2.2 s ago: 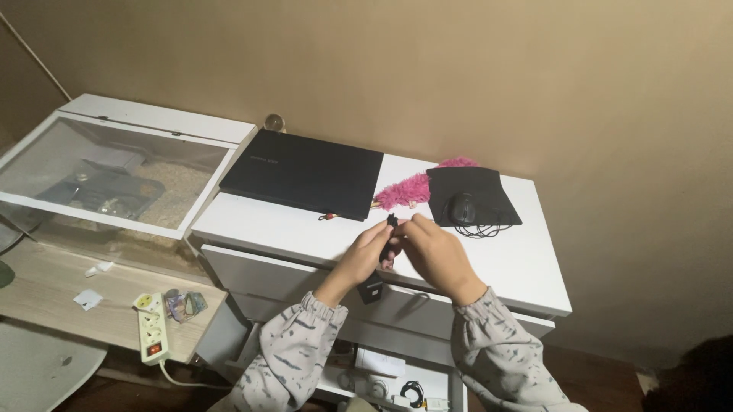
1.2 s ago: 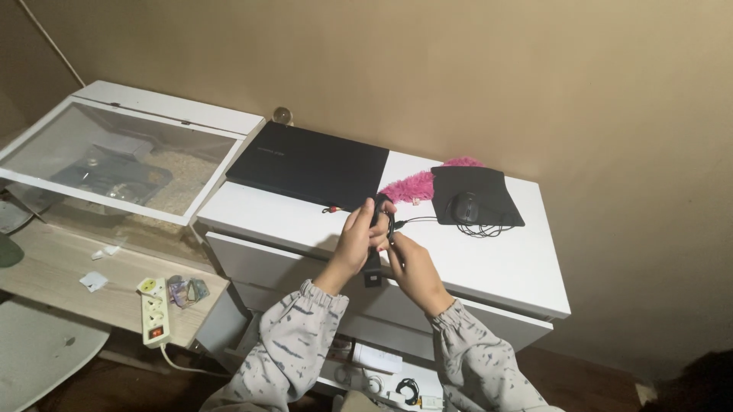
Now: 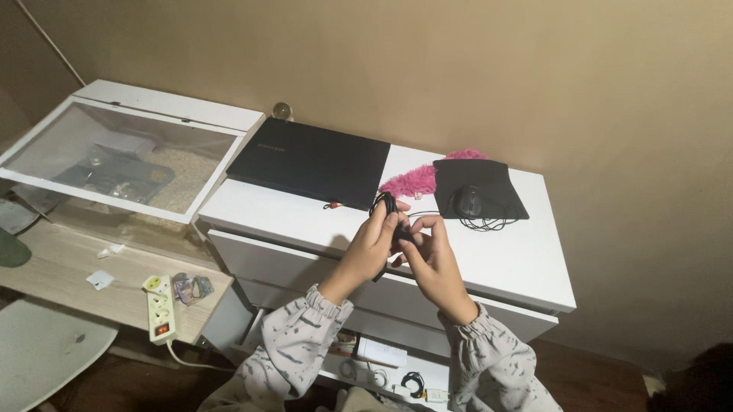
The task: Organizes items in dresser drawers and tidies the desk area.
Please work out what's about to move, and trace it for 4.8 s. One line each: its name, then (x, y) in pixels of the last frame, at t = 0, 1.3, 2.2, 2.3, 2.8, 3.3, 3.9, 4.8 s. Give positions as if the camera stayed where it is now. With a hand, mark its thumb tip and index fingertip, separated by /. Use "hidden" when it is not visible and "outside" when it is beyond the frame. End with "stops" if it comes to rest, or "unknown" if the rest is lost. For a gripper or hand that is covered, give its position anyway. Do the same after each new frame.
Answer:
black power adapter with coiled cable: (389, 238) (380, 231) (380, 232) (386, 234) (394, 239) (390, 263) (388, 260) (392, 249)
left hand: (392, 214)/(406, 211) (371, 205)/(380, 218) (375, 207)/(381, 223) (383, 214)/(389, 234) (398, 237)/(406, 254) (404, 238)/(420, 260) (394, 227)/(406, 239) (397, 220)/(388, 225)
right hand: (403, 244)/(412, 230) (404, 234)/(387, 219) (397, 231)/(396, 228) (404, 219)/(398, 219) (406, 218)/(399, 210) (414, 210)/(412, 211) (404, 233)/(402, 224) (411, 222)/(414, 216)

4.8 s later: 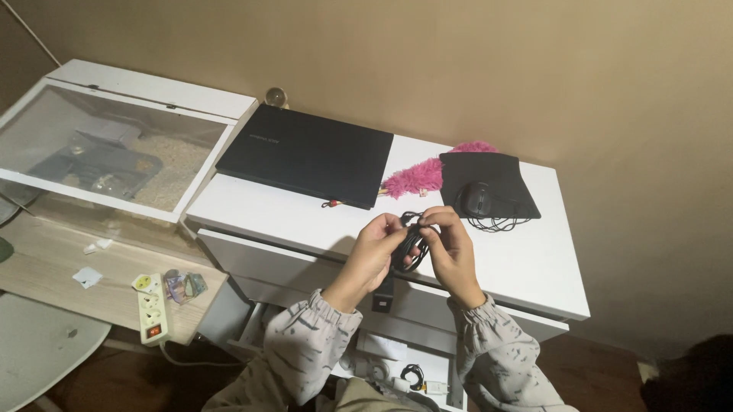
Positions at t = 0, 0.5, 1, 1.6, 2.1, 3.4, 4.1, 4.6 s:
black power adapter with coiled cable: (401, 259) (406, 259) (405, 263) (399, 263) (416, 263) (423, 271) stops
left hand: (405, 226)/(396, 231) (419, 234)/(417, 233) (416, 234)/(418, 244) (413, 228)/(421, 236) (417, 238)/(423, 243) (423, 243)/(428, 236) (427, 249)/(427, 238) (425, 247)/(420, 240)
right hand: (422, 231)/(425, 224) (426, 227)/(429, 221) (420, 228)/(422, 221) (415, 252)/(413, 242) (424, 228)/(419, 224) (443, 244)/(436, 246) (450, 235)/(437, 235) (446, 236)/(431, 235)

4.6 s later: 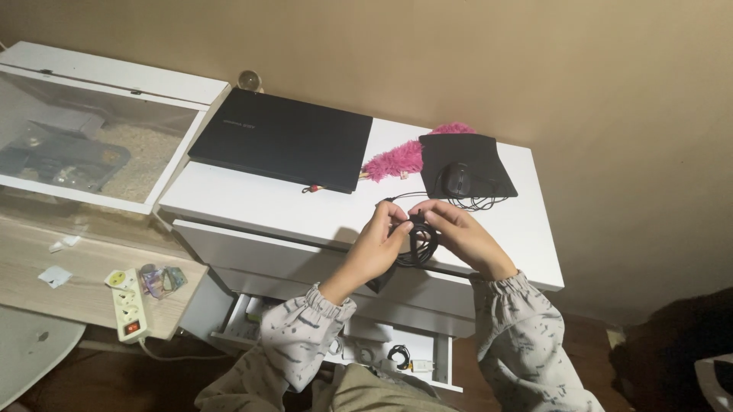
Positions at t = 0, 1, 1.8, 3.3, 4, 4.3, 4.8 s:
black power adapter with coiled cable: (409, 251) (405, 253) (389, 240) (387, 248) stops
left hand: (408, 225)/(402, 219) (404, 226)/(406, 220) (405, 219)/(398, 209) (391, 229)/(396, 223) (386, 218)/(387, 210) (386, 216)/(388, 210) (392, 223)/(395, 216)
right hand: (428, 213)/(414, 213) (414, 228)/(418, 222) (413, 244)/(409, 234) (421, 205)/(403, 208) (395, 235)/(389, 224) (397, 237)/(395, 227) (404, 235)/(407, 223)

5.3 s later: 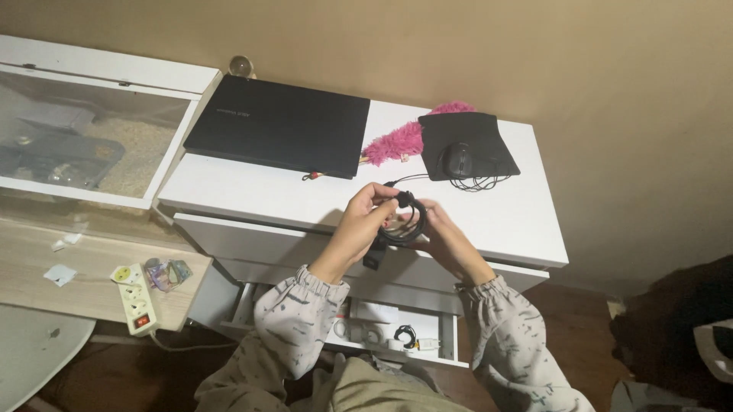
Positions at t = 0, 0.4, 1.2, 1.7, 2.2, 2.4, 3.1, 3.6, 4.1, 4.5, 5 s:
black power adapter with coiled cable: (395, 228) (396, 237) (389, 298) (357, 323) (333, 320) (332, 328) (330, 326) (343, 334) stops
left hand: (396, 203)/(398, 195) (391, 213)/(392, 204) (374, 283)/(374, 277) (336, 323)/(332, 316) (318, 315)/(317, 305) (316, 325)/(316, 316) (326, 327)/(327, 324) (356, 310)/(356, 309) (428, 269)/(434, 262) (459, 217)/(463, 213) (464, 189)/(476, 190)
right hand: (430, 210)/(412, 204) (395, 241)/(378, 241) (416, 296)/(410, 297) (373, 315)/(372, 315) (344, 318)/(346, 316) (338, 326)/(342, 324) (340, 323)/(344, 320) (351, 305)/(345, 307) (436, 266)/(426, 265) (489, 228)/(483, 227) (480, 204)/(484, 197)

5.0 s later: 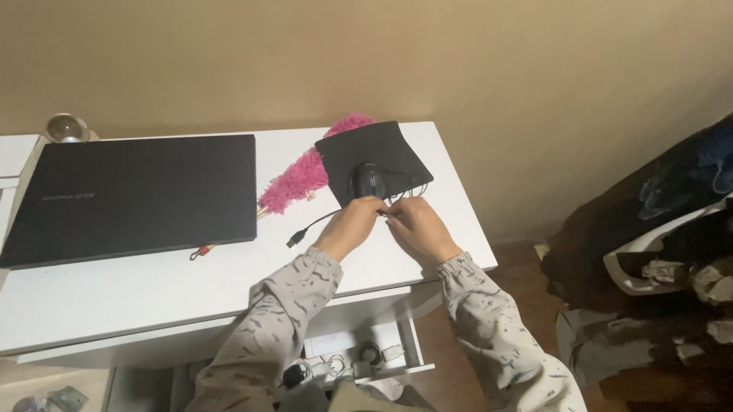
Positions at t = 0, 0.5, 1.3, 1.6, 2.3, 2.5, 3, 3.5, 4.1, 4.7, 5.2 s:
black wired mouse: (366, 182) (361, 200) (357, 210) (356, 219) (357, 218) (353, 218) (352, 219) (342, 271) (345, 302) (350, 330) (344, 332)
black twist tie: hidden hidden hidden hidden (392, 234) (393, 236) (415, 229) (416, 221) (420, 235) (424, 253) (424, 253)
left hand: (370, 210)/(384, 206) (381, 233)/(384, 227) (389, 239)/(393, 243) (393, 244)/(391, 248) (387, 240)/(384, 236) (389, 241)/(381, 238) (381, 259)/(372, 258) (354, 219)/(361, 225) (377, 278)/(391, 268) (340, 279)/(336, 238) (350, 302)/(346, 259)
right hand: (392, 222)/(395, 212) (403, 230)/(395, 219) (411, 248)/(402, 238) (414, 249)/(406, 242) (403, 241)/(402, 242) (404, 244)/(406, 244) (431, 225)/(429, 225) (432, 226)/(433, 229) (394, 244)/(387, 219) (361, 307)/(351, 301) (377, 334)/(375, 327)

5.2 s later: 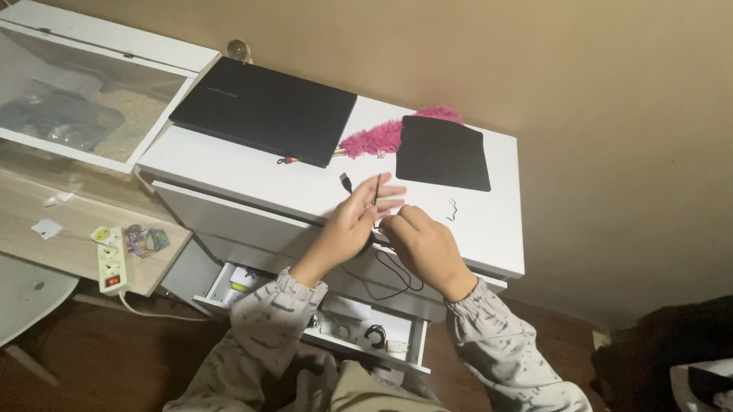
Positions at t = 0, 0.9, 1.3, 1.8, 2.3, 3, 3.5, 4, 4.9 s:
black wired mouse: (362, 244) (376, 252) (358, 238) (346, 254) (341, 236) (333, 257) (341, 259) (338, 226) (336, 249)
left hand: (376, 204)/(386, 172) (380, 204)/(394, 170) (367, 202)/(377, 168) (364, 213)/(390, 189) (348, 176)/(364, 144) (359, 200)/(374, 195) (356, 199)/(376, 199) (342, 176)/(349, 151) (359, 192)/(381, 183)
right hand: (386, 231)/(386, 223) (386, 229)/(377, 223) (373, 224)/(374, 217) (385, 190)/(386, 185) (362, 227)/(362, 224) (369, 200)/(372, 195) (383, 187)/(380, 197) (359, 224)/(360, 219) (386, 173)/(388, 175)

